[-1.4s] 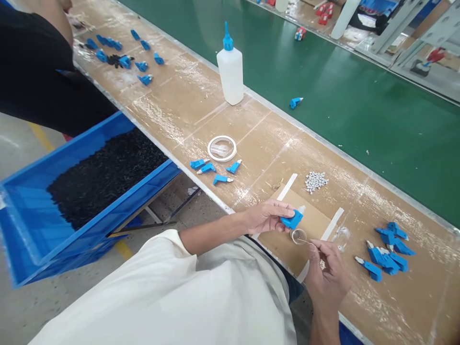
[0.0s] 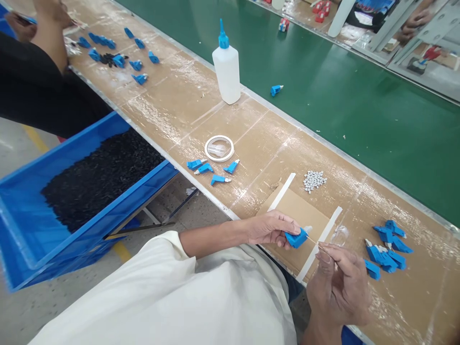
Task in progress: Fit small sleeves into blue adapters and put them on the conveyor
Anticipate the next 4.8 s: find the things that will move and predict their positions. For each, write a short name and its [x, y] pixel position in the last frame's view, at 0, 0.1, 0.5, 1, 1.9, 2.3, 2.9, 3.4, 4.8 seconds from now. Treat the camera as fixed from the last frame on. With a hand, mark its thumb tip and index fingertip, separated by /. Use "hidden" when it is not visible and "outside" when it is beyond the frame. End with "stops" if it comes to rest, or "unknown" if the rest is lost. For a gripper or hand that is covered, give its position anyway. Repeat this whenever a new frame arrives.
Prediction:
blue adapter with white tip: [297, 238] [297, 238] [292, 235] [284, 224] [282, 217] [285, 217] [294, 226] stops
thin wooden applicator stick: [314, 241] [313, 244] [334, 258] [306, 240] [301, 240] stops
small grey sleeve: hidden hidden hidden hidden hidden [325, 208] [318, 236] [305, 233] [300, 229]
left hand: [304, 233]/[298, 237] [304, 233]/[298, 238] [296, 229]/[294, 236] [287, 217]/[282, 222] [284, 211]/[280, 216] [289, 212]/[284, 215] [300, 220]/[293, 225] [301, 224]/[297, 227] [299, 222]/[297, 226]
right hand: [322, 254]/[321, 253] [321, 253]/[320, 253] [348, 266]/[345, 265] [318, 242]/[319, 232] [312, 195]/[313, 200] [324, 204]/[321, 212] [323, 235]/[316, 237] [307, 236]/[304, 235] [301, 231]/[302, 231]

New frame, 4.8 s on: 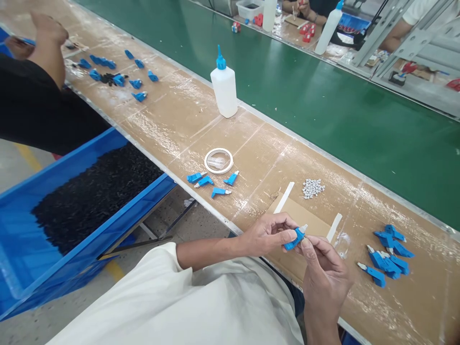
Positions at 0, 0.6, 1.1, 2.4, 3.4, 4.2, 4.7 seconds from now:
blue adapter with white tip: [294, 239] [294, 246] [294, 249] [304, 270] hidden [259, 108] [259, 108]
blue adapter with white tip: [395, 233] [395, 233] [395, 233] [395, 233] [395, 233] [349, 227] [313, 221]
left hand: [301, 234]/[299, 237] [300, 241]/[299, 242] [302, 243]/[300, 243] [328, 263]/[309, 260] [334, 144]/[333, 147] [400, 234]/[398, 237] [324, 228]/[319, 225]
right hand: [304, 242]/[304, 241] [306, 249]/[305, 250] [307, 251]/[310, 245] [320, 265]/[309, 253] [358, 336]/[348, 320] [364, 321]/[352, 308] [333, 270]/[325, 264]

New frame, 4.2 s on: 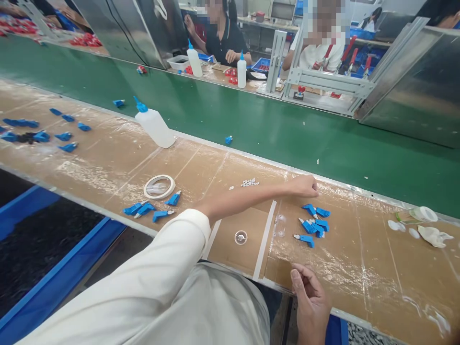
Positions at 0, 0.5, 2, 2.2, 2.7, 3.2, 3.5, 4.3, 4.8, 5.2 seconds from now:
blue adapter with white tip: [273, 202] [238, 205] [228, 219] [229, 219] [225, 215] [223, 216] [225, 217] [231, 231] stops
thin wooden applicator stick: [241, 238] [241, 238] hidden hidden hidden [238, 230] [239, 230] [238, 228] [234, 228] [240, 229]
left hand: [311, 196]/[309, 198] [236, 204]/[240, 206] [221, 218]/[237, 219] [221, 217]/[238, 216] [216, 218]/[228, 213] [215, 209]/[224, 212] [218, 210]/[227, 214] [228, 221]/[230, 231] [229, 222]/[228, 231] [230, 223]/[233, 229]
right hand: [292, 270]/[290, 266] [261, 238]/[262, 238] [236, 233]/[234, 234] [237, 232]/[233, 231] [235, 232]/[232, 230] [240, 234]/[233, 231] [246, 232]/[242, 233] [246, 232]/[241, 229] [242, 233]/[236, 230] [248, 231]/[245, 230]

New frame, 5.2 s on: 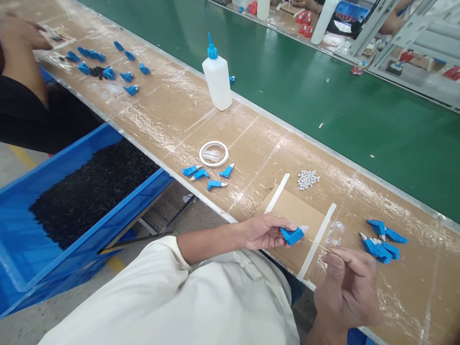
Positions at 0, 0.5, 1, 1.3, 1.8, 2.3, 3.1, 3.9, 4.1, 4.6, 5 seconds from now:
blue adapter with white tip: [293, 235] [287, 229] [272, 215] [269, 208] [269, 210] [294, 219] [298, 226] [295, 220] [297, 221] [296, 231] [304, 239]
thin wooden applicator stick: [321, 248] [305, 237] [298, 238] stops
small grey sleeve: hidden hidden hidden hidden hidden [327, 222] [307, 232] [303, 228] hidden hidden hidden
left hand: [298, 229]/[296, 234] [291, 223]/[292, 228] [277, 211]/[277, 213] [275, 209]/[276, 213] [276, 209]/[277, 212] [300, 213]/[295, 220] [305, 222]/[305, 228] [305, 221]/[310, 226] [306, 220]/[311, 227] [314, 229]/[304, 244] [329, 235]/[308, 238]
right hand: [333, 255]/[329, 252] [308, 242]/[305, 237] [323, 198]/[319, 199] [312, 186]/[311, 190] [313, 187]/[314, 192] [329, 221]/[324, 229] [309, 233]/[307, 234] [305, 228]/[304, 230] [306, 228]/[308, 231] [309, 237]/[302, 229] [321, 246]/[305, 231]

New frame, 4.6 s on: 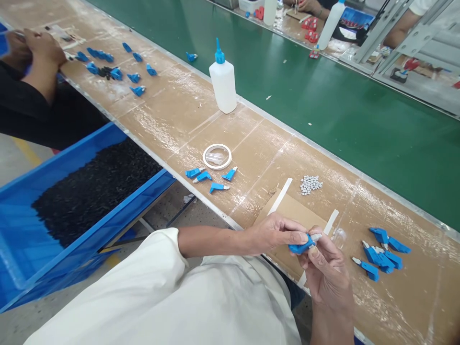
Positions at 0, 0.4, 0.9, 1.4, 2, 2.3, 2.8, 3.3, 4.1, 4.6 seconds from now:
blue adapter with white tip: [303, 243] [311, 252] [327, 171] [296, 117] stops
blue adapter with white tip: [379, 235] [379, 235] [379, 235] [379, 235] [373, 228] [324, 211] [298, 214] [291, 212] [294, 221] [300, 240]
thin wooden applicator stick: [300, 244] [300, 244] [300, 244] [300, 244] [300, 244] [300, 244] [301, 241] [299, 241] [306, 246] [325, 254]
left hand: [318, 239]/[306, 252] [333, 245]/[310, 247] [324, 168]/[321, 174] [350, 160]/[350, 162] [372, 233]/[374, 235] [339, 217]/[331, 214] [309, 216]/[302, 214] [301, 214]/[295, 212] [303, 217]/[295, 221] [306, 234]/[303, 240]
right hand: [312, 245]/[305, 236] [324, 255]/[308, 238] [341, 274]/[335, 253] [346, 320]/[342, 306] [347, 308]/[341, 297] [310, 257]/[308, 249] [303, 247]/[300, 248] [304, 239]/[304, 238] [309, 250]/[306, 252] [339, 267]/[343, 268]

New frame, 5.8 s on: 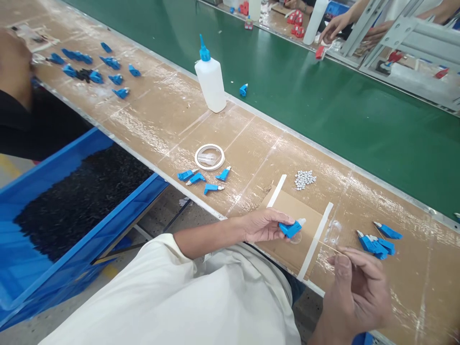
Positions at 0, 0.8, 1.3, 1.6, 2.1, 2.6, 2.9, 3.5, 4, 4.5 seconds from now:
blue adapter with white tip: [291, 228] [276, 215] [276, 213] [275, 213] [275, 215] [280, 224] stops
thin wooden applicator stick: [331, 248] [297, 234] [297, 234] [297, 234] hidden hidden hidden hidden hidden hidden
small grey sleeve: hidden hidden hidden hidden [300, 219] [292, 228] [289, 229] [287, 229] stops
left hand: [295, 222]/[292, 227] [280, 208]/[278, 213] [279, 206]/[278, 214] [279, 206]/[278, 213] [280, 207]/[277, 215] [287, 215]/[287, 222] [287, 218]/[288, 223] [286, 220]/[287, 223] stops
right hand: [333, 252]/[334, 252] [309, 191]/[305, 191] [304, 187]/[301, 191] [308, 189]/[307, 193] [302, 218]/[302, 221] [295, 226]/[303, 229] [291, 230]/[302, 235] [289, 229]/[299, 233] [288, 226]/[294, 236] [292, 229]/[291, 238]

